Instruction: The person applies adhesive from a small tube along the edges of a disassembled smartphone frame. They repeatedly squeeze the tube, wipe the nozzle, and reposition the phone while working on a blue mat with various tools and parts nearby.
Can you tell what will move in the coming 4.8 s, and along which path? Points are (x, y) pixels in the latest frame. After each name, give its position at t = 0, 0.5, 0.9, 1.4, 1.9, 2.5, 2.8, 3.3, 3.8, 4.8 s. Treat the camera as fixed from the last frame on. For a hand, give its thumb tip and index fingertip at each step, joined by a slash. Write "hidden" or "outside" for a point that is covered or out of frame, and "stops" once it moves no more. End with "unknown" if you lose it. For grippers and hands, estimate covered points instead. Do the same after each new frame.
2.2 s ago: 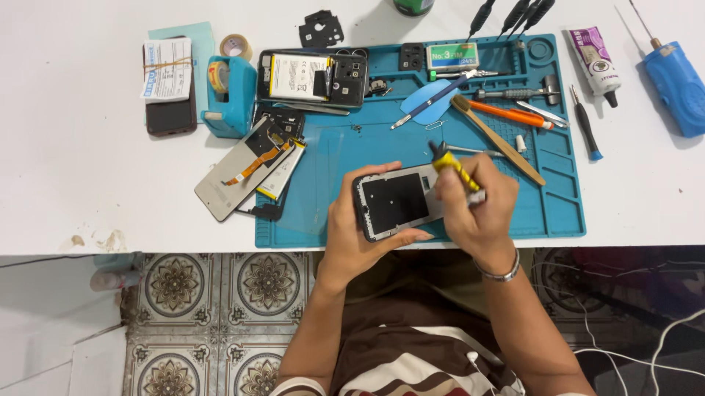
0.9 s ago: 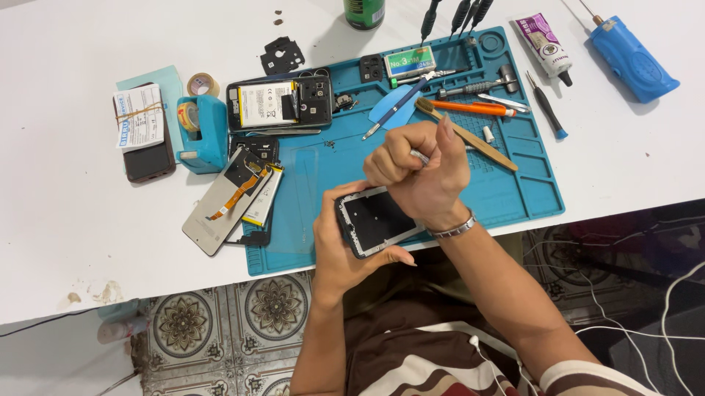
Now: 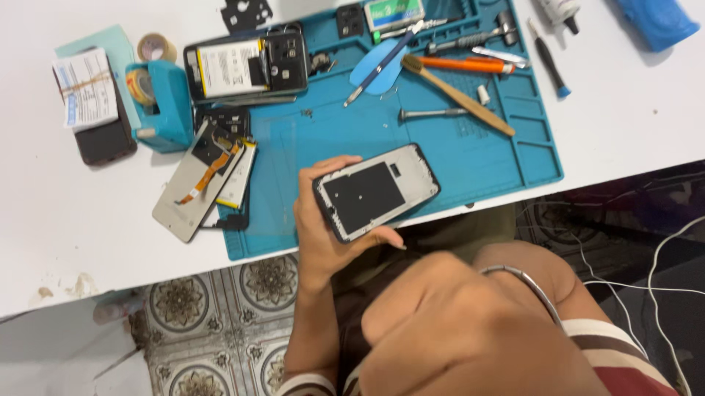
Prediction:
silver and black smartphone frame: (377, 192) (367, 189) (350, 173) (351, 174) (350, 174) (355, 190) (349, 186) (356, 178) (352, 166) (352, 166)
small yellow adhesive tube with black nozzle: hidden hidden hidden hidden hidden (436, 133) (445, 163) (456, 144) (445, 195) (363, 179)
left hand: (403, 243)/(344, 167) (398, 236)/(334, 159) (393, 219)/(320, 167) (393, 220)/(319, 169) (393, 220)/(319, 171) (384, 238)/(316, 160) (373, 212)/(299, 161) (370, 213)/(295, 168) (396, 219)/(328, 163) (370, 187)/(358, 172)
right hand: (422, 323)/(422, 323) (512, 226)/(533, 236) (424, 114)/(427, 167) (436, 101)/(428, 160) (442, 103)/(426, 160) (424, 152)/(429, 101) (437, 156)/(415, 129) (483, 137)/(465, 139) (439, 221)/(463, 215) (380, 193)/(381, 181)

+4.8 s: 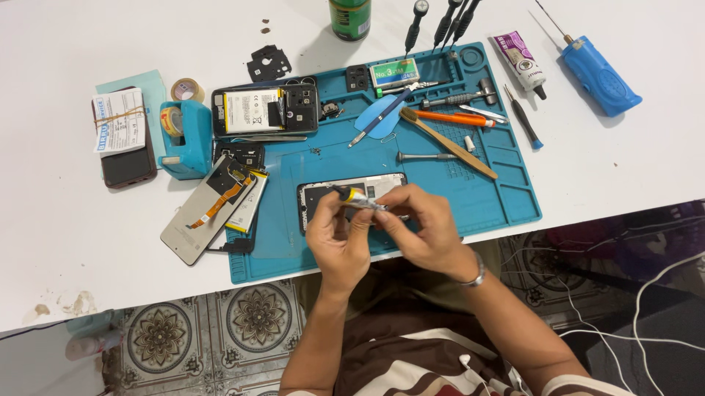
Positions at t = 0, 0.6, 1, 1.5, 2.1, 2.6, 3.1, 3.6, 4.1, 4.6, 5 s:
small yellow adhesive tube with black nozzle: (365, 201) (365, 205) (377, 203) (382, 205) (386, 205) (386, 197) (390, 217) (381, 216) (383, 206) (384, 204) (390, 204)
left hand: (370, 209)/(360, 196) (363, 207)/(359, 207) (370, 205)/(369, 199) (371, 216)/(367, 197) (385, 212)/(374, 212) (383, 197)/(381, 193) (384, 225)/(402, 221) (375, 217)/(370, 227) (375, 205)/(380, 208) (375, 202)/(382, 214) (379, 199)/(383, 212)
right hand: (379, 215)/(380, 205) (368, 220)/(371, 209) (376, 211)/(374, 207) (377, 214)/(367, 204) (386, 214)/(389, 221) (384, 202)/(383, 204) (390, 220)/(407, 234) (378, 224)/(378, 224) (380, 212)/(380, 218) (385, 210)/(388, 227) (384, 207)/(390, 226)

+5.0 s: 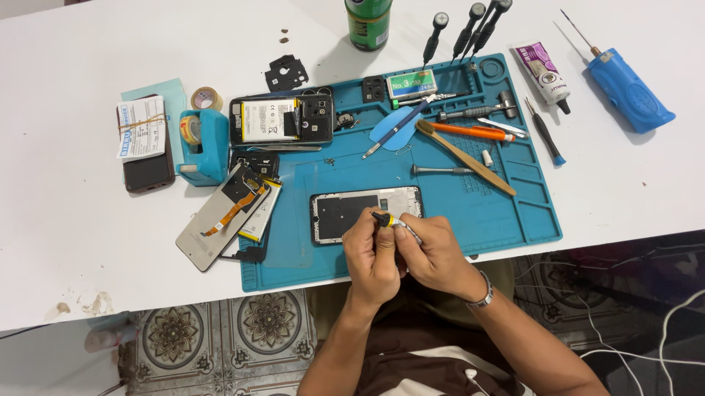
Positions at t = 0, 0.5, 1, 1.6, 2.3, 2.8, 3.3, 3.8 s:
left hand: (390, 221)/(394, 234) (392, 228)/(388, 228) (389, 217)/(384, 218) (391, 216)/(387, 202) (395, 222)/(391, 222) (403, 232)/(389, 228) (409, 225)/(404, 210) (404, 226)/(411, 206)
right hand: (395, 228)/(401, 247) (403, 233)/(395, 239) (401, 220)/(393, 226) (401, 229)/(387, 222) (405, 228)/(394, 230) (411, 232)/(411, 242) (417, 219)/(418, 240) (420, 215)/(401, 229)

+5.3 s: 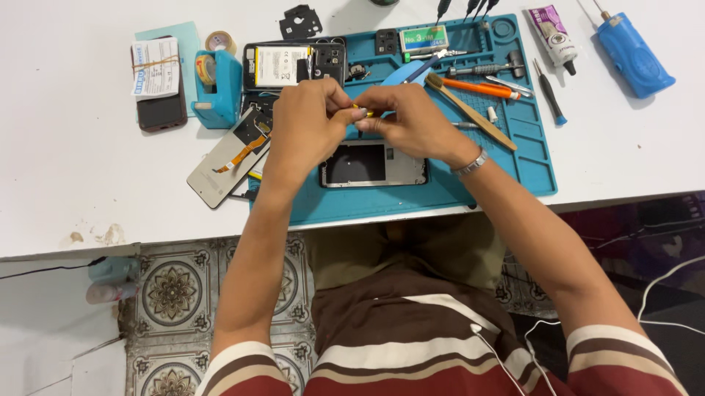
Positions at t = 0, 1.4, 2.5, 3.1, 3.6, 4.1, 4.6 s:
silver and black smartphone frame: (373, 164) (373, 164) (374, 165) (360, 171) (361, 171) (362, 174) (369, 176)
small yellow adhesive tube with black nozzle: (365, 111) (363, 106) (397, 108) (362, 88) (345, 104) (352, 87) (342, 111)
left hand: (360, 109)/(349, 108) (366, 90)/(351, 95) (376, 188)/(324, 136) (392, 204)/(325, 132) (388, 186)/(322, 143) (382, 184)/(324, 142) (375, 182)/(325, 142)
right hand: (357, 125)/(353, 109) (361, 105)/(360, 105) (376, 54)/(394, 103) (339, 107)/(347, 88) (311, 63)/(337, 96) (322, 83)/(351, 87) (321, 96)/(339, 89)

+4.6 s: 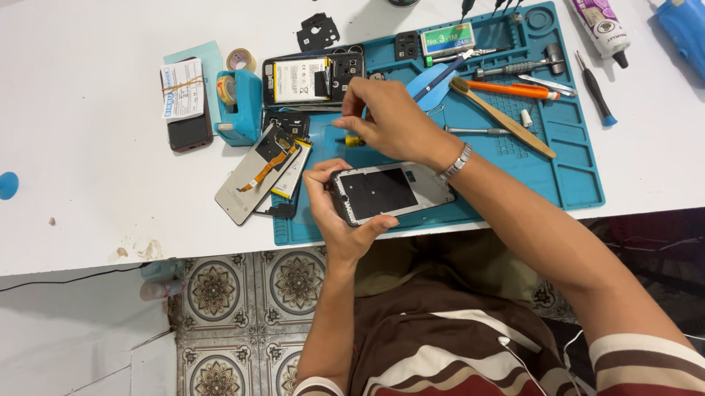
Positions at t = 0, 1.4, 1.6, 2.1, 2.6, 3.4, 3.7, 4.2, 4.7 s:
silver and black smartphone frame: (392, 192) (389, 190) (387, 196) (380, 198) (375, 188) stops
small yellow adhesive tube with black nozzle: (358, 139) (357, 126) (356, 128) (353, 135) (355, 128) (359, 117) hidden hidden hidden
left hand: (392, 223)/(340, 174) (364, 206)/(341, 166) (348, 214)/(341, 168) (302, 203)/(341, 162) (299, 199)/(328, 161) stops
right hand: (334, 125)/(354, 116) (347, 100)/(368, 115) (332, 102)/(363, 118) (337, 118)/(363, 130) (316, 99)/(343, 135) (315, 106)/(362, 126) (315, 114)/(367, 131) (311, 117)/(357, 135) (331, 130)/(355, 138)

